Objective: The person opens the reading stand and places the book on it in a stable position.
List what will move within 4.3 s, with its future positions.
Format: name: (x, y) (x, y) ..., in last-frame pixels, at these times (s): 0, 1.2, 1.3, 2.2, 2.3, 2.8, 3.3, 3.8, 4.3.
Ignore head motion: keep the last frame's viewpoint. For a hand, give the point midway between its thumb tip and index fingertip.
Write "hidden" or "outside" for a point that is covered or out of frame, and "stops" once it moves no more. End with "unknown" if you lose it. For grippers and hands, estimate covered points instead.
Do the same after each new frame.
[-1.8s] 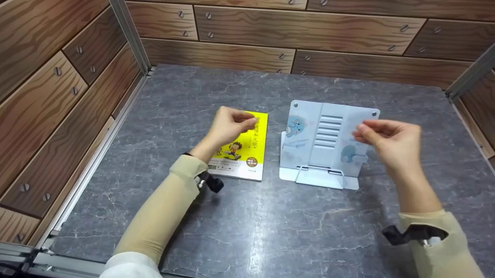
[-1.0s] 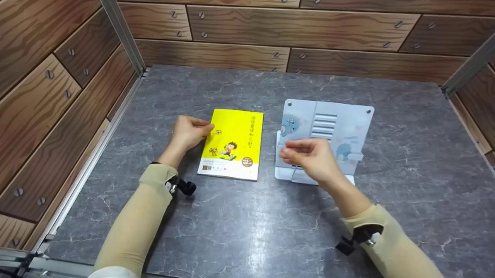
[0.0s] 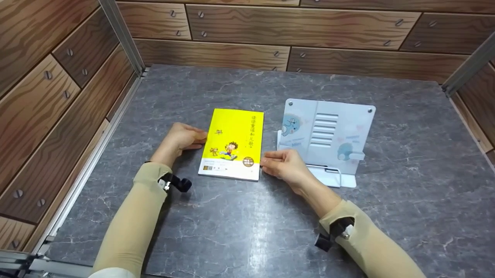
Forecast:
yellow children's book: (232, 144) (230, 136) (231, 135) (227, 136) (226, 137) (229, 140) (231, 138) (236, 128) (244, 118)
left hand: (215, 138) (218, 133) (217, 133) (212, 133) (212, 134) (214, 137) (213, 136) (215, 131) (220, 123)
right hand: (270, 161) (264, 160) (264, 160) (261, 160) (261, 160) (260, 156) (260, 156) (268, 148) (276, 138)

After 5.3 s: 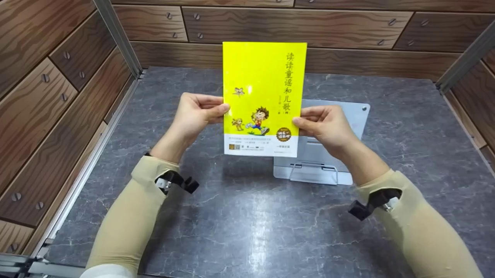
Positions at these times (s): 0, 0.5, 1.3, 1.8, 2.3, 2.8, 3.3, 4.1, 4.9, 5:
yellow children's book: (263, 101) (277, 94) (302, 90) (313, 89) (319, 92) (323, 94) (327, 97) (328, 103) (328, 108) (328, 108)
left hand: (237, 108) (250, 102) (273, 97) (283, 97) (290, 100) (294, 103) (298, 106) (299, 110) (299, 115) (299, 115)
right hand: (296, 122) (310, 116) (333, 111) (342, 110) (347, 112) (351, 115) (354, 119) (353, 124) (354, 127) (354, 128)

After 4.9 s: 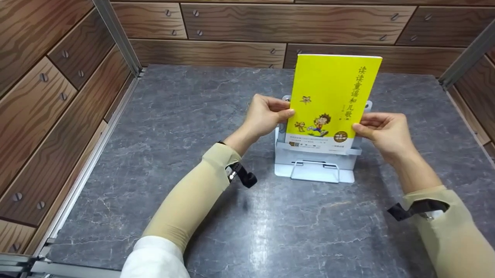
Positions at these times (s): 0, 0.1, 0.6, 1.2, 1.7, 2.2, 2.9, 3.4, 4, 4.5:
yellow children's book: (329, 106) (329, 106) (326, 110) (326, 114) (325, 118) (324, 120) (324, 122) stops
left hand: (299, 113) (299, 114) (299, 117) (298, 120) (298, 124) (298, 126) (297, 128) stops
right hand: (355, 126) (355, 126) (355, 129) (354, 133) (356, 136) (356, 138) (356, 141) stops

